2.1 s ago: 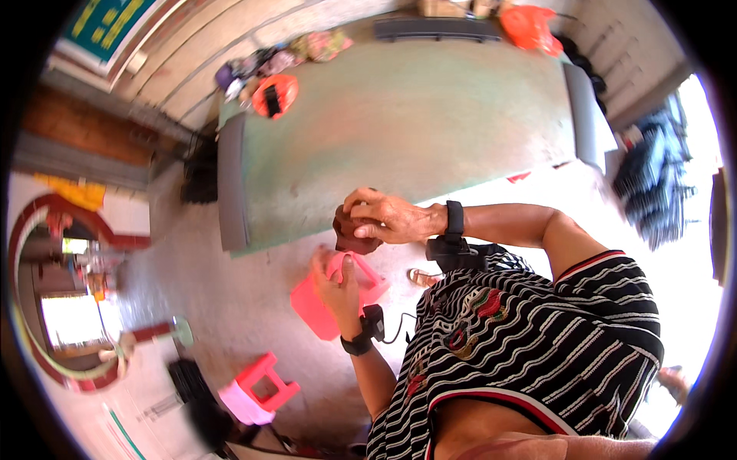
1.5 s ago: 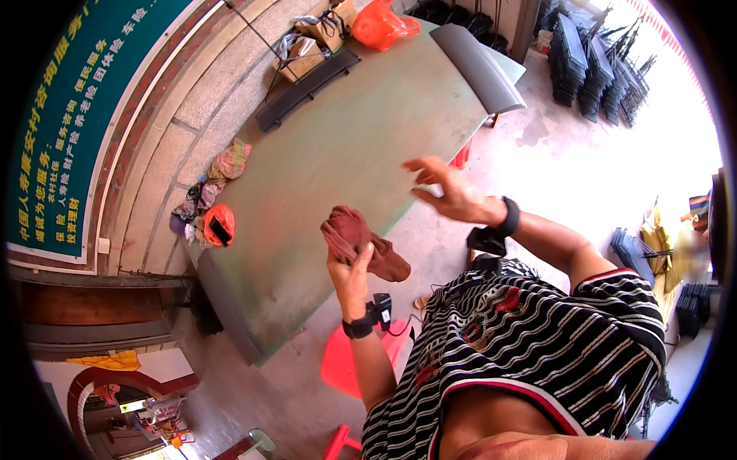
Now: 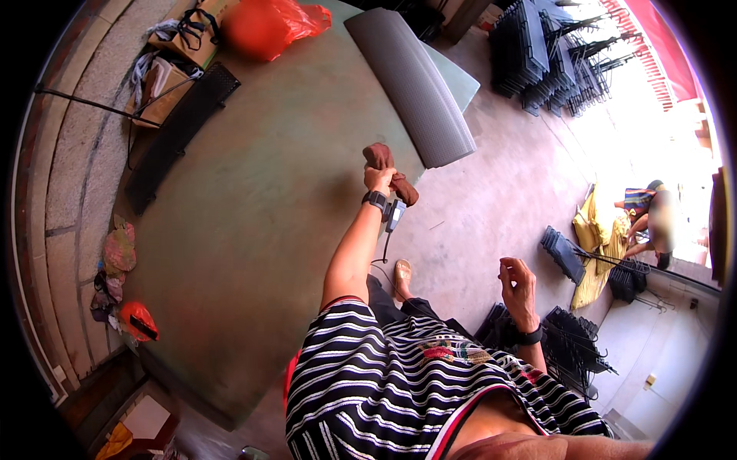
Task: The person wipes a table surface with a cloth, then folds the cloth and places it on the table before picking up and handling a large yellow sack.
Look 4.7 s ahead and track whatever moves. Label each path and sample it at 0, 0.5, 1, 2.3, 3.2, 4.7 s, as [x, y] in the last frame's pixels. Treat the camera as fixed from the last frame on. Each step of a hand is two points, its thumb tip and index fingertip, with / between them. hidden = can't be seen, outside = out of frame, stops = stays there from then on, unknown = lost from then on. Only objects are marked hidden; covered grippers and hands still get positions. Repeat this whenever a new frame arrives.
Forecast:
brown cloth: [387, 172] [381, 170] [373, 161] [338, 219] [344, 219] [394, 221]
left hand: [393, 169]/[378, 161] [383, 172]/[358, 167] [379, 166]/[356, 161] [357, 229]/[334, 209] [343, 230]/[348, 206] [320, 195]/[309, 181]
right hand: [505, 268]/[504, 264] [492, 255]/[491, 250] [492, 258]/[490, 253] [495, 286]/[497, 281] [490, 294]/[494, 287] [689, 222]/[695, 212]

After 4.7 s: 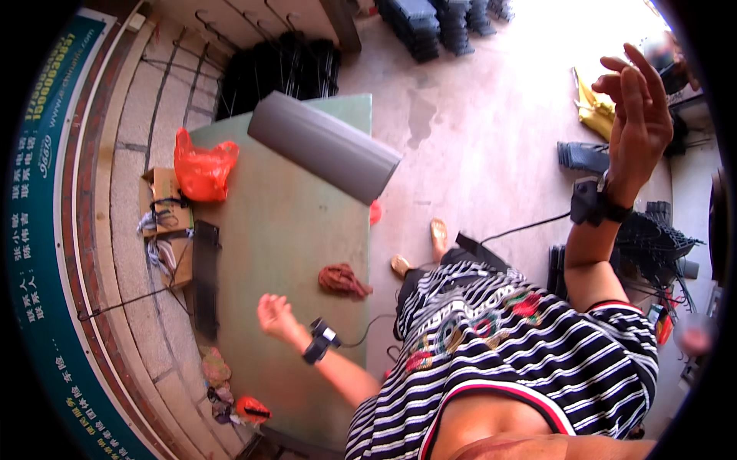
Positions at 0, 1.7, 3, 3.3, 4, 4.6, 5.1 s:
large yellow sack: [593, 106] [593, 106] [593, 106] [593, 106] [593, 106] [593, 106] [576, 91]
left hand: [277, 300]/[267, 296] outside [468, 2]/[466, 5] outside [558, 26]/[555, 27] [576, 88]/[572, 88] [582, 110]/[577, 112]

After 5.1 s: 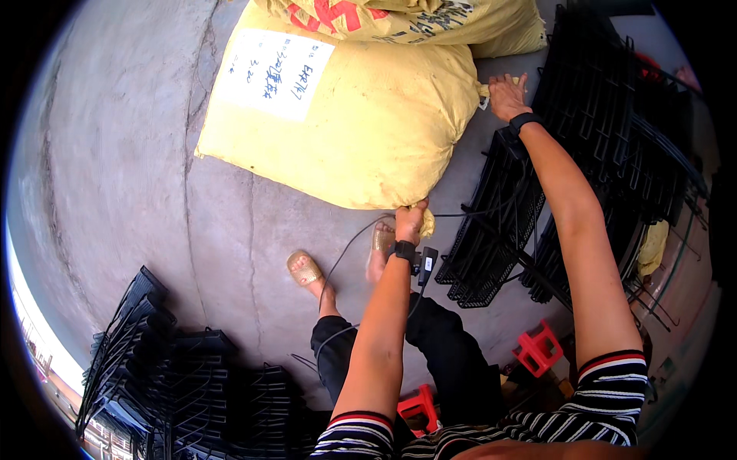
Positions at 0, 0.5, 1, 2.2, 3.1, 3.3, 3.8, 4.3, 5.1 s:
large yellow sack: [340, 115] [336, 116] [271, 164] [302, 368] [351, 367] [357, 372] [383, 383] [404, 380] [447, 378]
left hand: [427, 198]/[422, 199] [416, 217]/[404, 217] [294, 290]/[285, 284] [323, 405]/[322, 395] [383, 409]/[383, 401] [391, 408]/[390, 402] [411, 412]/[408, 407] [441, 406]/[440, 400] [476, 393]/[474, 389]
right hand: [497, 97]/[494, 86] [489, 115]/[489, 109] [444, 235]/[441, 218] [419, 364]/[421, 350] [405, 380]/[401, 370] [410, 391]/[408, 382] [437, 389]/[434, 382] [434, 403]/[431, 398] [486, 386]/[483, 381]

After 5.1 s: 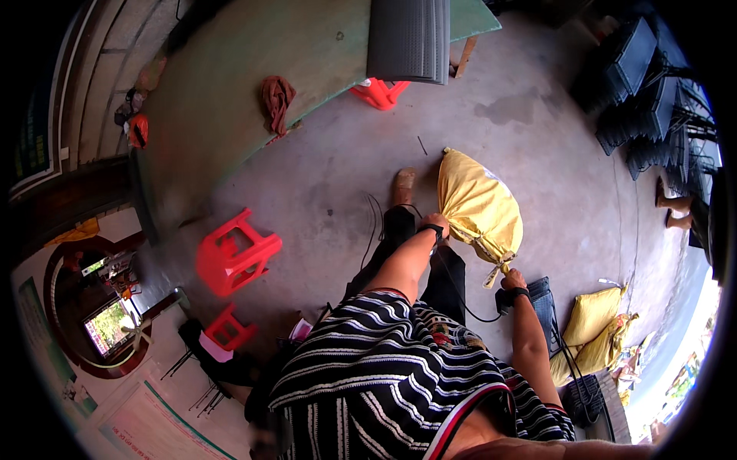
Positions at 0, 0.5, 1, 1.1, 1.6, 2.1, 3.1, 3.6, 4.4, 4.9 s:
brown cloth: [276, 101] [276, 101] [276, 101] [276, 101] [276, 101] [276, 101] [276, 101] [277, 102] [303, 118] [303, 118]
large yellow sack: [480, 207] [427, 210] [369, 217] [365, 221] [339, 216] [285, 219] [289, 205] [298, 205] [295, 204] [291, 203]
left hand: [444, 228]/[440, 224] [388, 225]/[389, 223] [327, 238]/[329, 236] [325, 247]/[326, 244] [309, 234]/[312, 231] [259, 232]/[260, 232] [261, 222]/[263, 223] [266, 223]/[269, 223] [263, 224]/[265, 222] [254, 220]/[257, 218]
right hand: [506, 278]/[508, 276] [453, 286]/[457, 282] [395, 290]/[399, 287] [396, 290]/[401, 287] [372, 282]/[379, 279] [320, 267]/[325, 264] [325, 247]/[332, 240] [288, 115]/[295, 96] [335, 123]/[338, 106] [293, 290]/[311, 287]

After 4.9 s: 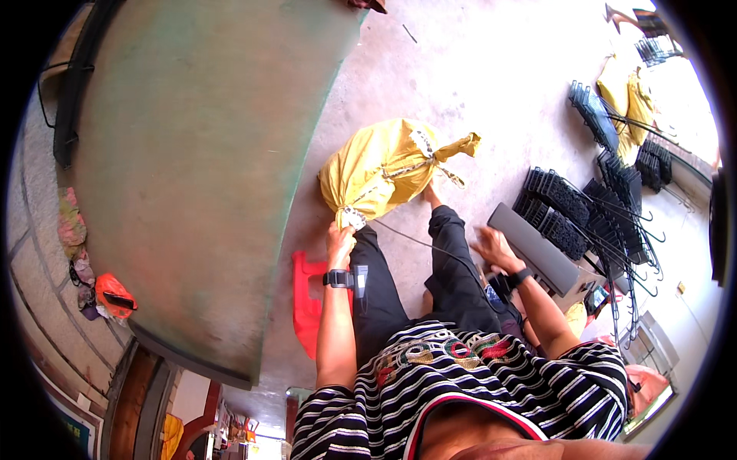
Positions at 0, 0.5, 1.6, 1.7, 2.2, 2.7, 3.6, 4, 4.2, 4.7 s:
large yellow sack: [378, 168] [375, 167] [382, 176] [385, 182] [395, 194] [432, 257] [170, 298] [148, 213] [170, 176] [215, 142]
left hand: [352, 229]/[351, 225] [351, 231]/[350, 225] [342, 212]/[351, 220] [347, 223]/[356, 232] [369, 232]/[376, 243] [410, 291]/[412, 288] [97, 336]/[104, 334] [166, 295]/[171, 279] [194, 306]/[194, 301] [200, 269]/[232, 241]
right hand: [471, 249]/[477, 230] [424, 143]/[419, 140] [454, 157]/[456, 176] [456, 174]/[457, 192] [475, 188]/[474, 207] [541, 232]/[542, 253] unknown

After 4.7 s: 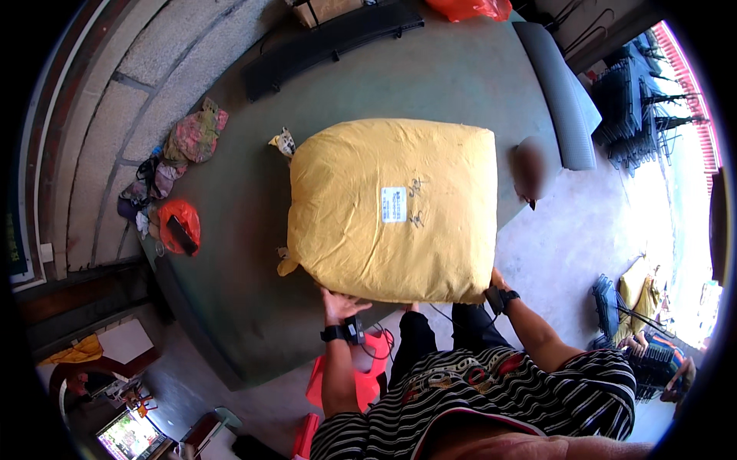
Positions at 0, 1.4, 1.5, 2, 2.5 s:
large yellow sack: [394, 209] [396, 163] [396, 163] [381, 165] [379, 165]
left hand: [315, 282]/[346, 279] [374, 301]/[374, 301] [365, 303]/[362, 304] [365, 260]/[359, 264] [364, 261]/[375, 267]
right hand: [483, 262]/[471, 268] [504, 153]/[507, 160] [469, 216]/[468, 212] [364, 261]/[355, 252] [372, 244]/[368, 245]

